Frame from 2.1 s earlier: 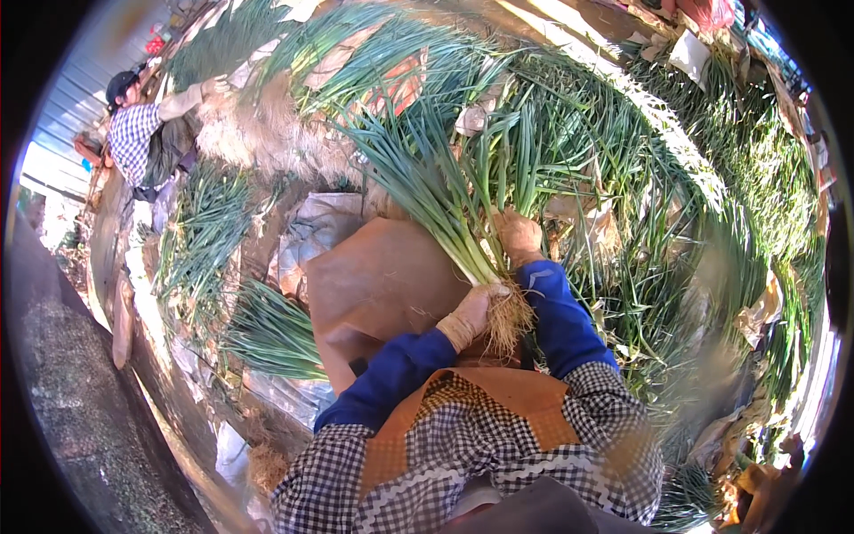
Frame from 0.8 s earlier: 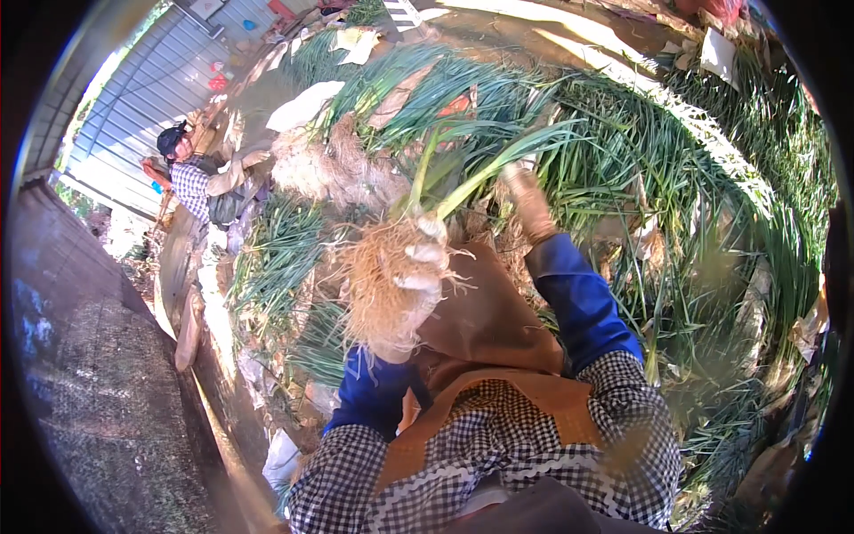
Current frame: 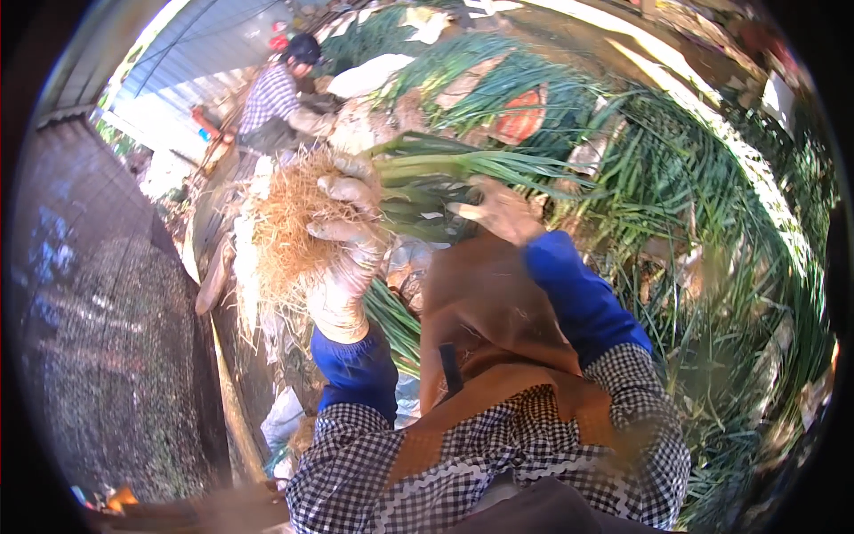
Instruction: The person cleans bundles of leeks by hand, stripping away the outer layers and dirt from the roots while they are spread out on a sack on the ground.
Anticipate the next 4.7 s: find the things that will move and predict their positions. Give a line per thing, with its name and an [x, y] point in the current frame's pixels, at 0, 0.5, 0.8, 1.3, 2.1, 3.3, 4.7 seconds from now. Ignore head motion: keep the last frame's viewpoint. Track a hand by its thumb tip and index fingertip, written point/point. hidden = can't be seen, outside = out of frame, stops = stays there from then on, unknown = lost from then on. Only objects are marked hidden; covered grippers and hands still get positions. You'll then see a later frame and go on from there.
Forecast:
large bunch of leeks: [394, 187] [261, 233] [288, 257] [399, 320] [383, 297] stops
small bunch of leeks: hidden hidden hidden hidden hidden [607, 269] [595, 252]
left hand: [298, 188]/[319, 162] [170, 261]/[178, 236] [321, 315]/[319, 310] [455, 363]/[448, 359] [563, 254]/[575, 250] [610, 310]/[609, 309] [594, 296]/[600, 300]
right hand: [459, 209]/[474, 186] [586, 222]/[594, 218] [673, 246]/[676, 234] [676, 284]/[673, 274] [613, 261]/[615, 251] [601, 237]/[615, 237] [689, 346]/[687, 355]

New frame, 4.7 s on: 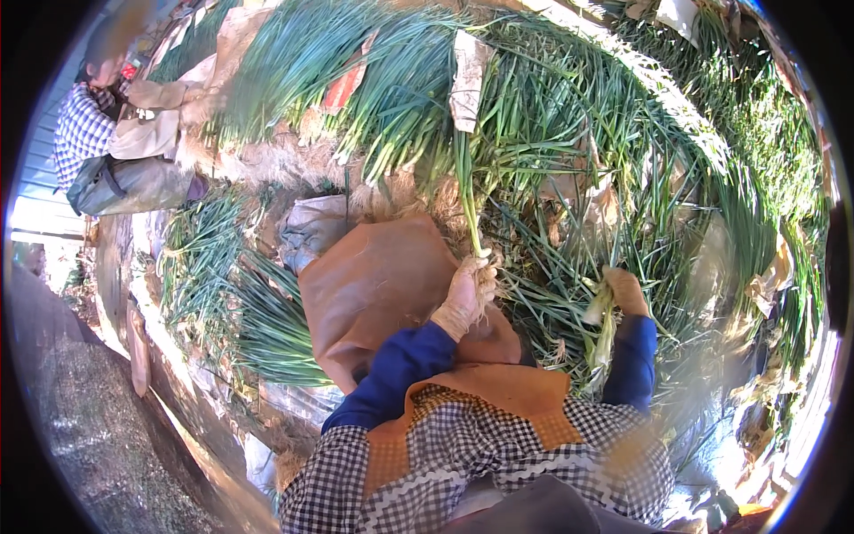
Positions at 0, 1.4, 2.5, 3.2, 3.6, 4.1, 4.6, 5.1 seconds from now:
small bunch of leeks: [470, 214] [448, 242] [461, 257] [462, 262] [448, 247] [464, 235] [478, 246] [379, 219]
left hand: [482, 260]/[490, 262] [497, 276]/[497, 271] [484, 281]/[489, 283] [487, 301]/[492, 300] [434, 285]/[448, 298] [464, 269]/[485, 266] [499, 296]/[509, 292] [381, 306]/[391, 311]
right hand: [603, 273]/[604, 281] [580, 274]/[578, 266] [549, 260]/[557, 251] [499, 275]/[491, 251] [563, 221]/[570, 218] [589, 416]/[601, 414] [494, 260]/[484, 259] [516, 265]/[516, 262]

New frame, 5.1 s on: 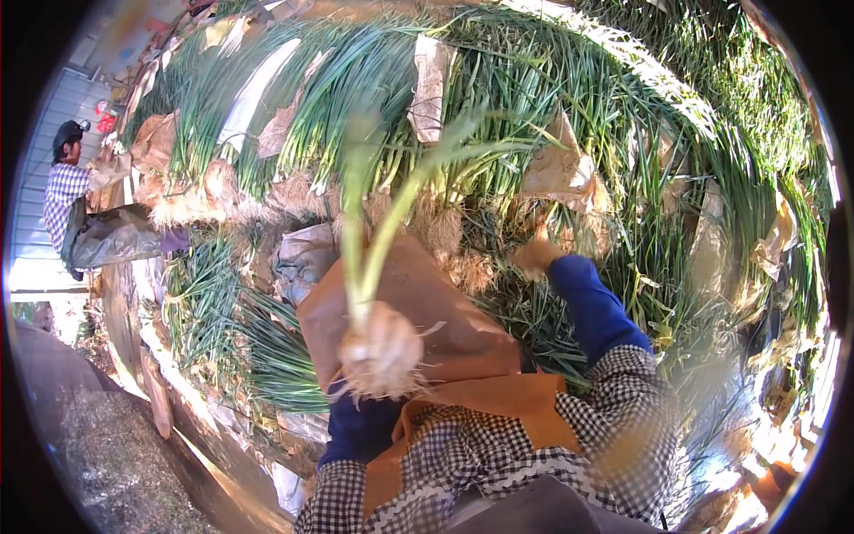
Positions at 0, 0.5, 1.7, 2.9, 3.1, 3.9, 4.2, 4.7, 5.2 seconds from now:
small bunch of leeks: [363, 254] [389, 236] [459, 254] [458, 259] [462, 260] [353, 231] [449, 237] [467, 245] [462, 246]
left hand: [372, 343]/[384, 346] [421, 256]/[428, 249] [497, 277]/[506, 273] [482, 287]/[493, 286] [487, 292]/[498, 289] [372, 295]/[375, 259] [487, 281]/[493, 267] [494, 280]/[506, 275] [488, 286]/[497, 276]
right hand: [525, 267]/[525, 264] [562, 189]/[549, 181] [542, 247]/[535, 246] [533, 284]/[530, 286] [595, 286]/[598, 280] [495, 194]/[503, 192] [526, 216]/[533, 225] [582, 315]/[583, 317] [501, 214]/[508, 212]

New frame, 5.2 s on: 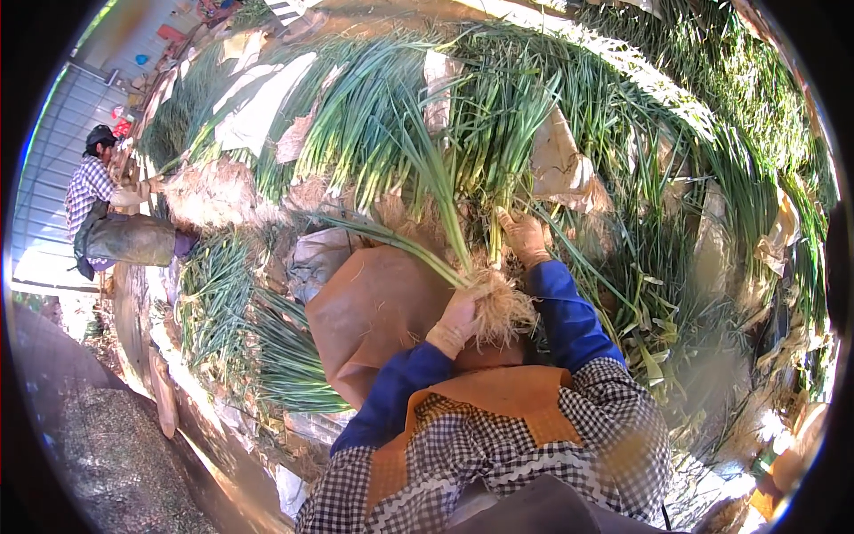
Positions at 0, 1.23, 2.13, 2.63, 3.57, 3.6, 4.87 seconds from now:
small bunch of leeks: [456, 247] [451, 247] [382, 217] [471, 242] [461, 235] [463, 236] [481, 222]
left hand: [483, 283]/[492, 274] [484, 269]/[490, 267] [397, 265]/[408, 255] [500, 282]/[506, 275] [491, 279]/[491, 271] [492, 279]/[492, 271] [464, 264]/[492, 262]
right hand: [493, 216]/[500, 214] [541, 284]/[533, 285] [491, 221]/[505, 217] [509, 229]/[494, 240] [483, 228]/[494, 221] [486, 232]/[496, 224] [494, 249]/[494, 238]

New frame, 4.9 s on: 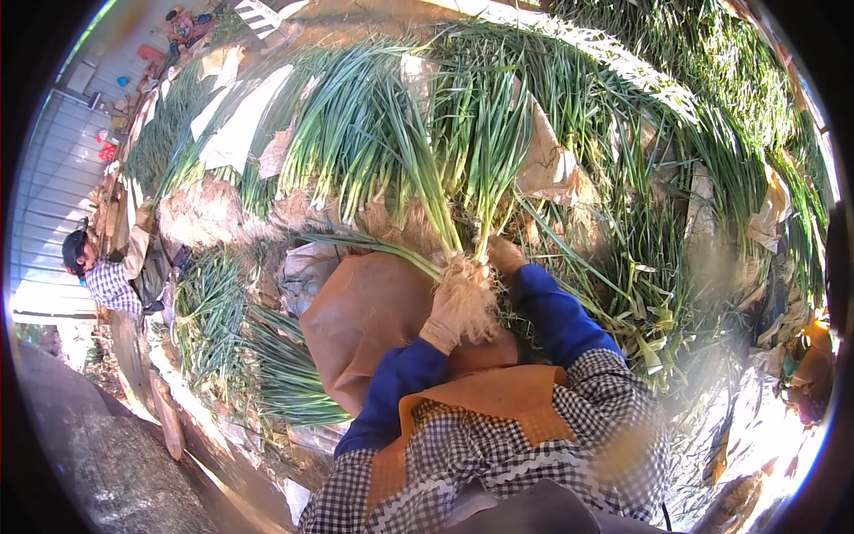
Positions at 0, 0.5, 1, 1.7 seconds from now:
small bunch of leeks: [451, 230] [373, 237] [441, 247] [428, 248]
left hand: [439, 273]/[466, 268] [388, 276]/[400, 262] [470, 296]/[476, 282] [474, 292]/[476, 279]
right hand: [469, 254]/[469, 243] [492, 252]/[486, 245] [483, 285]/[488, 275] [470, 224]/[470, 227]

